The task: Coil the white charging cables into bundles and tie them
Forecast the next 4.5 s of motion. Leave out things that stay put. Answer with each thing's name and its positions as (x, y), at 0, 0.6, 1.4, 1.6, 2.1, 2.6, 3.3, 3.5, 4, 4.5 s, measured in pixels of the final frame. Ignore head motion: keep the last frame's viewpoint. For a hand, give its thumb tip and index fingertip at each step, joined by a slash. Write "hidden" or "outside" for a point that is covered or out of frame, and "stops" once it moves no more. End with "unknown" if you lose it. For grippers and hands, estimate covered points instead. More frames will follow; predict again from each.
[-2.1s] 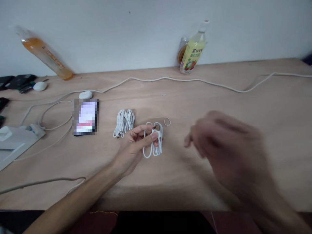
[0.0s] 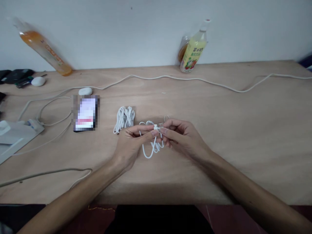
right hand: (158, 129)/(160, 136) (159, 128)/(162, 134) (160, 129)/(164, 134) (160, 129)/(163, 135) (159, 129)/(163, 133) (159, 128)/(164, 134) (158, 129)/(165, 139) stops

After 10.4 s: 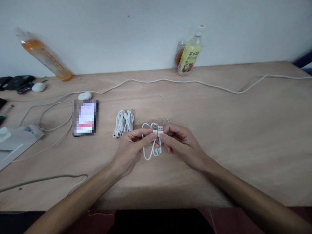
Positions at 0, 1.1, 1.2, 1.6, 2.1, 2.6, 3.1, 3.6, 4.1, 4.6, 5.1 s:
left hand: (164, 136)/(160, 133) (164, 136)/(159, 135) (164, 136)/(159, 135) (164, 136)/(159, 136) (164, 136)/(159, 135) (164, 138)/(158, 133) (163, 137)/(158, 133) (163, 138)/(159, 134) (162, 135)/(158, 133) (150, 126)/(150, 129) (157, 130)/(151, 131)
right hand: (158, 134)/(165, 146) (157, 135)/(165, 147) (157, 135)/(164, 147) (157, 134)/(166, 147) (157, 135)/(165, 147) (156, 136)/(165, 147) (156, 136)/(165, 147) (157, 135)/(166, 147) (158, 134)/(166, 146) (162, 130)/(170, 138) (159, 129)/(161, 139)

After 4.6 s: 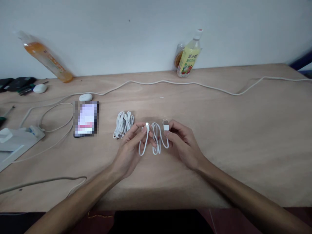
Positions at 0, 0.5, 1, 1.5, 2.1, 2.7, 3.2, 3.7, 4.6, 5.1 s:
left hand: (150, 127)/(150, 130) (157, 131)/(151, 132) (149, 123)/(152, 117) (159, 131)/(152, 134) (158, 130)/(156, 127) (156, 130)/(148, 133) (151, 126)/(143, 131) (149, 122)/(150, 129) (162, 135)/(158, 123) (160, 133)/(161, 133)
right hand: (162, 131)/(169, 139) (159, 130)/(161, 140) (161, 130)/(156, 138) (164, 128)/(156, 134) (166, 129)/(161, 132) (166, 127)/(160, 126) (167, 126)/(162, 126) (168, 125)/(162, 124) (161, 128)/(157, 130) (161, 128)/(156, 132)

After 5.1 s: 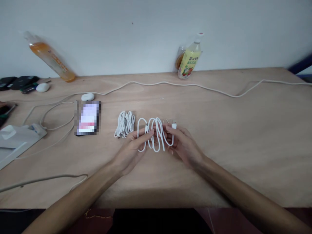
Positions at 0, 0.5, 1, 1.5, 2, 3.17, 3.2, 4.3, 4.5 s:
left hand: (161, 132)/(162, 132) (164, 133)/(164, 134) (156, 126)/(159, 123) (153, 126)/(159, 123) (148, 123)/(155, 118) (153, 127)/(159, 120) (153, 126)/(159, 120) (152, 126)/(158, 119) (158, 130)/(160, 120)
right hand: (162, 127)/(157, 132) (155, 133)/(149, 131) (157, 130)/(161, 140) (158, 130)/(160, 136) (158, 129)/(158, 134) (155, 133)/(156, 138) (155, 132)/(157, 138) (160, 126)/(161, 135) (161, 126)/(158, 134)

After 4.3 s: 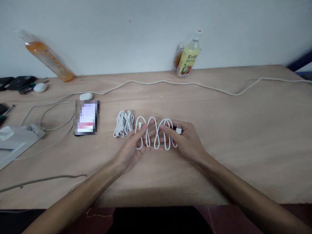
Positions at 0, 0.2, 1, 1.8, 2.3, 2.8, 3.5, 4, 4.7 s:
white USB charging cable: (157, 133) (157, 133) (158, 132) (158, 132) (156, 131) (153, 130) (149, 128) (154, 128) (157, 135)
left hand: (151, 125)/(157, 118) (157, 129)/(158, 119) (154, 127)/(158, 124) (150, 127)/(155, 118) (149, 126)/(155, 118) (147, 124)/(151, 114) (144, 122)/(144, 110) (145, 123)/(148, 117) (160, 132)/(156, 136)
right hand: (159, 126)/(160, 134) (159, 126)/(157, 133) (159, 124)/(158, 131) (162, 119)/(162, 132) (166, 114)/(159, 131) (161, 130)/(158, 128) (159, 126)/(159, 138) unknown

